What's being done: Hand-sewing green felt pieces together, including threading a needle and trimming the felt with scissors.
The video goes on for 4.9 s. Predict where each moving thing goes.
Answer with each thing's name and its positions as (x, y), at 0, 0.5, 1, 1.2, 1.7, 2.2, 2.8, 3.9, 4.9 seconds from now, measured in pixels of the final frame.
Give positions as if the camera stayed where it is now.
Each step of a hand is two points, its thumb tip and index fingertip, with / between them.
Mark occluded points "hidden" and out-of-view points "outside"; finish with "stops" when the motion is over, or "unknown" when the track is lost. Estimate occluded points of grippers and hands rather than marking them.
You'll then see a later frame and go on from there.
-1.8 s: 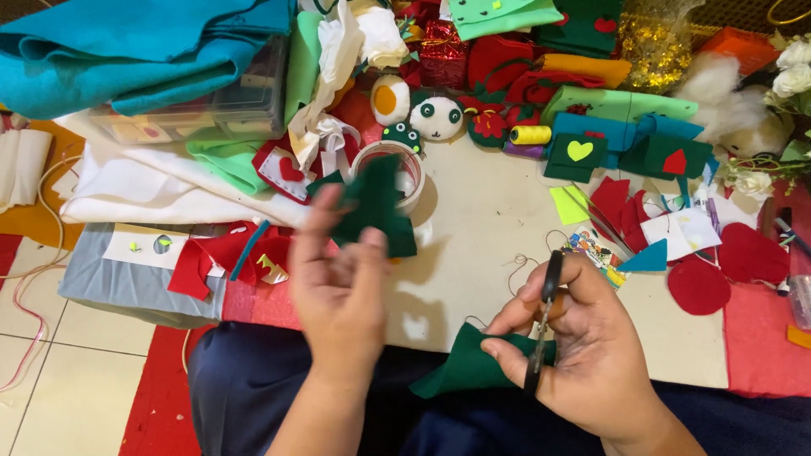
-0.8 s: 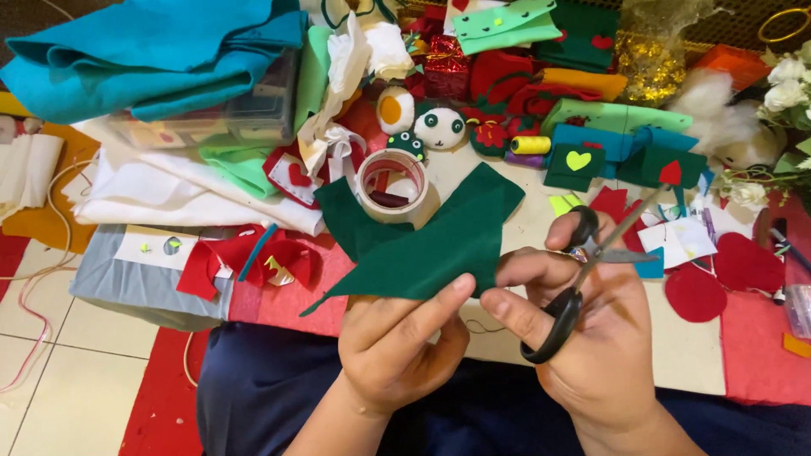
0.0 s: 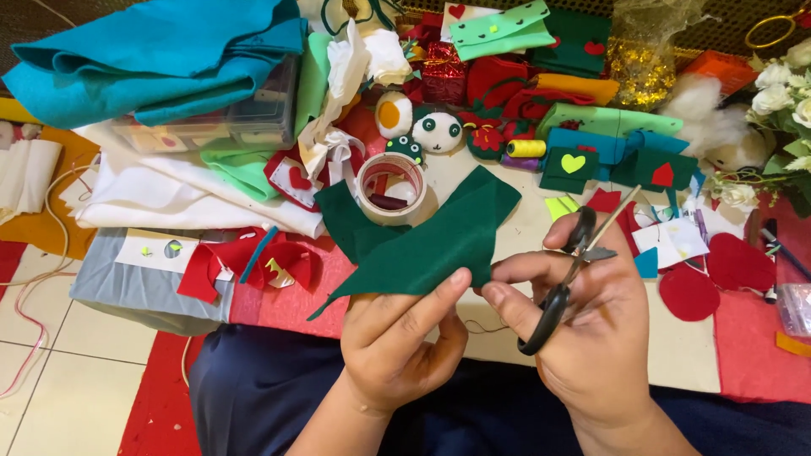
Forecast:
black-handled scissors: (579, 258) (575, 260) (592, 262) (594, 263) (601, 282) (581, 350) (567, 348) (573, 360) (572, 358)
irregular curved dark green felt piece: (421, 257) (419, 257) (402, 248) (409, 251) (409, 270) (492, 317) (489, 330) (483, 310) (489, 306)
left hand: (441, 302)/(462, 275) (439, 300)/(463, 273) (430, 290)/(440, 259) (434, 288)/(450, 264) (457, 290)/(456, 278) (475, 302)/(482, 298) (491, 313)/(491, 310) (462, 322)/(481, 310) (472, 313)/(473, 313)
right hand: (496, 301)/(549, 245) (496, 303)/(553, 244) (516, 294)/(576, 248) (510, 300)/(571, 245) (514, 304)/(587, 251) (511, 334)/(594, 285) (520, 301)/(600, 294) (572, 403)/(617, 388) (605, 409)/(622, 374)

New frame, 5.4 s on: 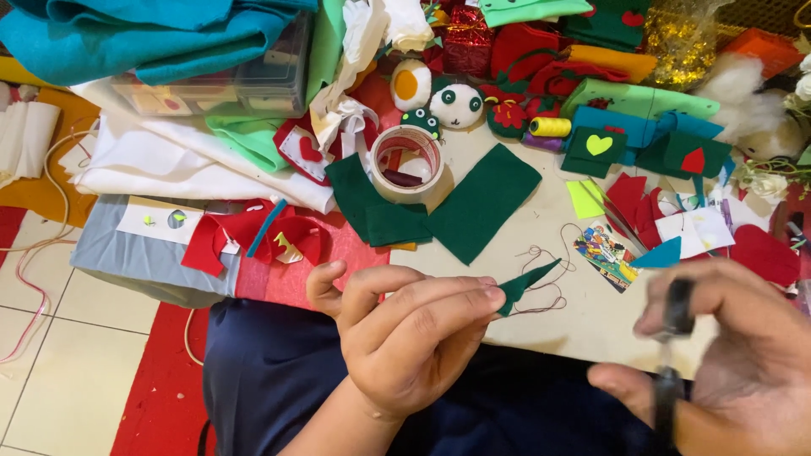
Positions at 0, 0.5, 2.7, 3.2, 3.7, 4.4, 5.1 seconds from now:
black-handled scissors: (668, 361) (642, 329) hidden outside outside stops
irregular curved dark green felt piece: (513, 290) (505, 345) hidden (721, 308) (689, 314) (693, 319) (690, 324)
left hand: (492, 294)/(496, 298) (419, 263)/(423, 265) (447, 308)/(445, 296) (445, 217)/(432, 181) (445, 227)/(443, 218) (436, 208)/(433, 186) (376, 176)/(379, 181)
right hand: (597, 382)/(657, 327) (534, 342)/(603, 283) unknown

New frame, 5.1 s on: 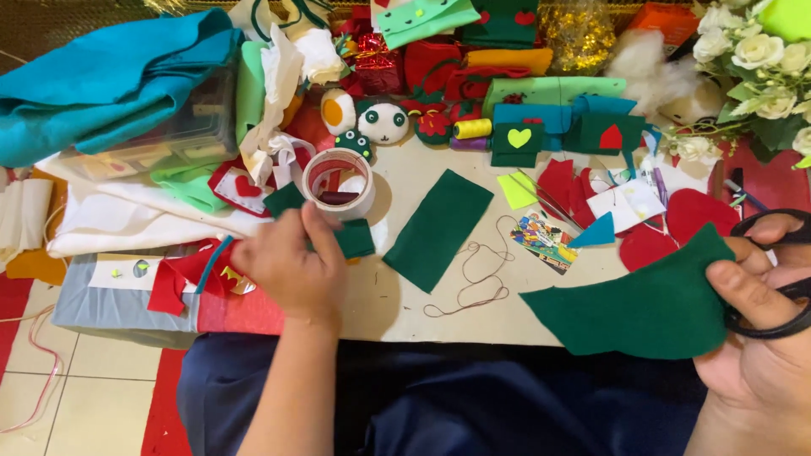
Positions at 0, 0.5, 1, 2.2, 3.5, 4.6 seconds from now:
black-handled scissors: (770, 276) (764, 278) (759, 277) (748, 276) (753, 282) (625, 270)
irregular curved dark green felt piece: (640, 304) (639, 308) (636, 307) (632, 308) (611, 291) (503, 349)
rectangular dark green felt piece: (438, 231) (445, 231) (440, 233) (437, 230) (412, 231) (536, 327)
left hand: (319, 205)/(324, 210) (417, 253)/(398, 263) (413, 265)/(406, 232) (315, 218)/(280, 185) (410, 241)/(388, 242) (505, 347)/(523, 318)
right hand: (727, 279)/(767, 233) (721, 281)/(759, 237) (720, 280)/(753, 234) (709, 281)/(740, 234) (696, 287)/(718, 244) (577, 279)/(620, 238)

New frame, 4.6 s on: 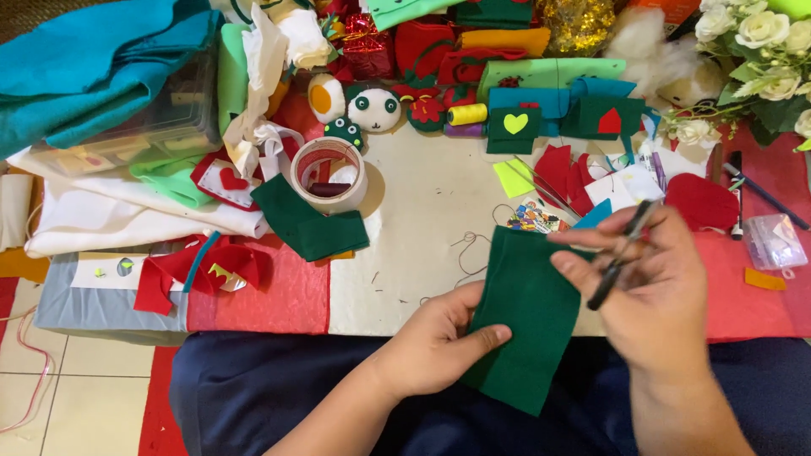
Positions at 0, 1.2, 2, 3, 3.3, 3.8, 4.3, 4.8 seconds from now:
black-handled scissors: (621, 256) (570, 249) stops
irregular curved dark green felt piece: (497, 339) (646, 266) (439, 259) (517, 231) (424, 332) (489, 292) (501, 321) (512, 338)
rectangular dark green felt piece: (530, 317) (396, 271) (469, 298) (411, 310) (430, 317) (496, 261) (501, 294) (508, 317)
left hand: (498, 337)/(517, 307) (405, 262)/(412, 254) (405, 281)/(425, 253) (417, 261)/(456, 223) (426, 274)/(467, 256) (433, 288)/(463, 269) (483, 336)/(459, 341) (491, 358)/(469, 353)
right hand: (571, 266)/(615, 224) (684, 265)/(713, 263) (443, 331)/(438, 302) (521, 328)/(523, 244) (483, 335)/(504, 247) (526, 307)/(522, 283) (530, 324)/(560, 314) (534, 358)/(575, 335)

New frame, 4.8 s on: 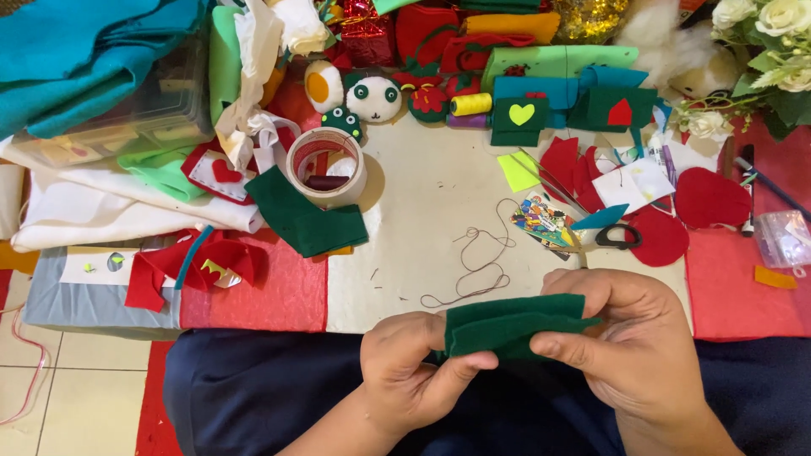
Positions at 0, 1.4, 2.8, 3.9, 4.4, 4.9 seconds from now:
irregular curved dark green felt piece: (517, 336) (514, 345) (496, 335) hidden hidden hidden
rectangular dark green felt piece: (513, 313) (511, 328) (489, 306) (527, 248) (531, 234) (531, 247)
left hand: (495, 357)/(471, 351) (484, 355)/(466, 353) (476, 320)/(464, 307) (430, 268)/(432, 272) (446, 286)/(437, 228) (443, 276)/(454, 252)
right hand: (539, 356)/(584, 333) (529, 367)/(553, 349) (512, 325)/(513, 305) (615, 235)/(613, 218) (620, 222)/(626, 209) (619, 229)/(662, 176)

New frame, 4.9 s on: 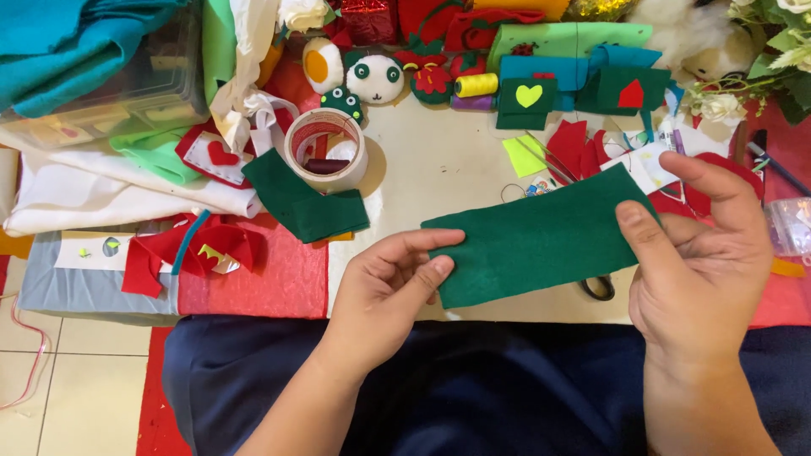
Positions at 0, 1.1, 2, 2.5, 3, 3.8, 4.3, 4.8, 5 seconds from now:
irregular curved dark green felt piece: hidden hidden (526, 276) (494, 334) (498, 323) (544, 325) (506, 336) (503, 333) (502, 327)
rectangular dark green felt piece: (539, 238) (531, 237) (524, 261) (497, 311) (498, 303) (538, 315) (506, 319) (503, 314) (501, 309)
left hand: (446, 267)/(458, 242) (461, 290)/(472, 254) (480, 323)/(453, 219) (480, 323)/(476, 314) (486, 330)/(472, 311) (471, 356)/(477, 254) (474, 325)/(471, 315) (473, 326)/(454, 327) (488, 325)/(478, 313)
right hand: (631, 220)/(680, 164) (631, 230)/(648, 207) (584, 328)/(631, 212) (541, 337)/(548, 302) (543, 314)/(554, 300) (558, 348)/(590, 244) (536, 344)/(582, 264) (539, 332)/(576, 254) (538, 322)/(571, 235)

